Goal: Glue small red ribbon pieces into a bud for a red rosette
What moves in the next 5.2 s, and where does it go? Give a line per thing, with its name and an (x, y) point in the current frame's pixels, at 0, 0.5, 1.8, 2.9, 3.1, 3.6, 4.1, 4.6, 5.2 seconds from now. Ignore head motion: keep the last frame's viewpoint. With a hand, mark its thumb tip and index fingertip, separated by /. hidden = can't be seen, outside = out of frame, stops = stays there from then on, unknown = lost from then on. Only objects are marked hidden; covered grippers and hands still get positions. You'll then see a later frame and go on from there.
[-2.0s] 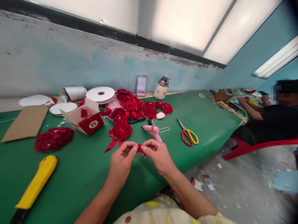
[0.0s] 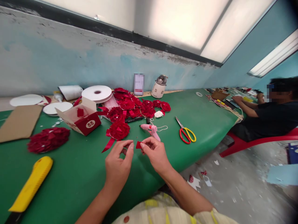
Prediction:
left hand: (134, 146)/(134, 142) (134, 149)/(138, 145) (137, 146)/(136, 145) (136, 146)/(136, 147) (137, 146)/(137, 147) (138, 146)/(138, 147) (136, 147)/(135, 145) (136, 147)/(136, 145) (137, 148)/(137, 147)

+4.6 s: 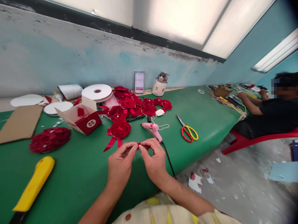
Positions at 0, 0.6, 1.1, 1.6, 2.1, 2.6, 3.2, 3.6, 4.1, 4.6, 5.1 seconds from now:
small red ribbon piece: (139, 144) (138, 145) (139, 146) (140, 148) (140, 148) (140, 150) (143, 153) (142, 153) (143, 149) (141, 149) (140, 145)
left hand: (137, 147)/(137, 145) (138, 148)/(138, 146) (139, 148)/(139, 146) (140, 148)/(140, 147) (140, 147)/(139, 146) (141, 149)/(140, 148) (144, 150)/(143, 153) (144, 149)/(144, 151) (143, 148)/(142, 147) (142, 147)/(141, 143) (141, 150)/(142, 145)
right hand: (142, 147)/(140, 146) (141, 146)/(141, 147) (142, 146)/(141, 147) (141, 146)/(141, 148) (142, 147)/(141, 149) (143, 147)/(142, 150) (143, 150)/(144, 152) (145, 149)/(144, 152) (145, 145)/(143, 146) (142, 147)/(143, 147) (143, 144)/(139, 144)

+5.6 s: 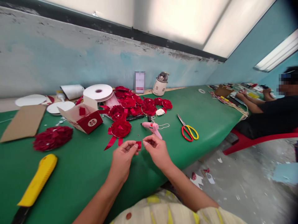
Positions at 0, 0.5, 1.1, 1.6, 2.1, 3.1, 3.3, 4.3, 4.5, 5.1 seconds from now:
small red ribbon piece: (139, 145) (139, 145) (129, 140) (128, 141) (128, 142) (127, 141) (128, 141) (128, 141) (127, 141) (126, 139)
pink hot glue gun: (152, 128) (152, 128) (152, 126) (144, 143) (143, 143) (144, 144) (144, 144) (144, 144) (144, 144) (156, 134)
left hand: (140, 144)/(138, 145) (140, 144)/(139, 144) (130, 138)/(129, 139) (128, 139)/(129, 139) (129, 139)/(130, 139) (129, 139)/(130, 139) (128, 139)/(130, 138) (128, 139)/(129, 138) (128, 139)/(128, 139) (125, 137)/(126, 135)
right hand: (144, 143)/(142, 142) (140, 142)/(140, 144) (150, 130)/(151, 129) (145, 150)/(143, 147) (145, 151)/(143, 147) (146, 151)/(144, 147) (146, 151)/(144, 147) (146, 151)/(144, 148) (146, 151)/(145, 148) (157, 141)/(156, 140)

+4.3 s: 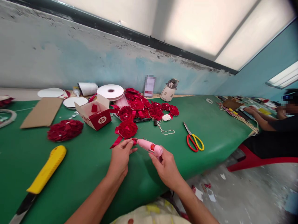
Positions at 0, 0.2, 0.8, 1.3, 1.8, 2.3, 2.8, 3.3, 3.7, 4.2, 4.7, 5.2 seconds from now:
small red ribbon piece: (135, 142) (134, 142) (133, 140) (133, 138) (132, 139) (142, 144) (142, 146) (143, 148) stops
pink hot glue gun: (150, 147) (151, 147) (163, 140) (162, 130) stops
left hand: (135, 140)/(136, 139) (135, 140)/(134, 140) (133, 138)/(134, 136) (129, 138)/(131, 135) (132, 139)/(132, 136) (142, 144)/(142, 140) (142, 143)/(141, 144) (143, 146)/(143, 147) (144, 147)/(144, 147) stops
right hand: (152, 155)/(150, 152) (152, 155)/(151, 152) (163, 146)/(162, 145) (161, 135)/(161, 134) (161, 138)/(161, 134) (144, 143)/(142, 143) (143, 144)/(144, 144) (144, 147)/(145, 148) stops

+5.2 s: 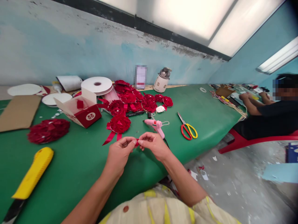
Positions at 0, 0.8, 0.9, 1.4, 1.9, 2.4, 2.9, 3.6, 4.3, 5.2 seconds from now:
small red ribbon piece: (137, 143) (139, 145) (139, 146) (141, 147) (141, 149) (141, 146) (141, 147) (142, 149) (143, 149) (146, 154)
left hand: (138, 140)/(137, 140) (139, 143)/(140, 144) (139, 143)/(141, 144) (143, 144)/(142, 145) (143, 147)/(144, 147) (143, 145)/(144, 144) (142, 145)/(144, 145) (145, 148)/(146, 146) (145, 147)/(146, 146) (147, 148)/(146, 154)
right hand: (139, 142)/(139, 142) (141, 143)/(140, 145) (141, 144)/(140, 145) (142, 145)/(144, 145) (143, 147)/(146, 147) (147, 141)/(146, 142) (143, 145)/(145, 146) (143, 147)/(145, 147) (144, 146)/(146, 146) (147, 151)/(146, 150)

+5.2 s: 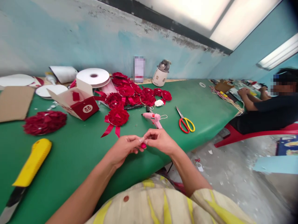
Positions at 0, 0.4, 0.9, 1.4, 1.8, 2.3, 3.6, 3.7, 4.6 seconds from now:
small red ribbon piece: (143, 145) (145, 149) (145, 146) (138, 135) (135, 133) (139, 135) (147, 139) stops
left hand: (144, 140)/(144, 145) (146, 145)/(146, 148) (145, 143)/(146, 144) (136, 132)/(138, 132) (133, 132)/(135, 132) (134, 131)/(137, 131) (148, 143)/(147, 145) (147, 143)/(146, 145) (142, 139)/(146, 139)
right hand: (145, 142)/(144, 141) (145, 147)/(145, 141) (146, 145)/(145, 138) (148, 138)/(148, 139) (136, 137)/(136, 137) (140, 136)/(141, 140) (150, 141)/(152, 143) (149, 140)/(152, 143) (148, 135)/(150, 138)

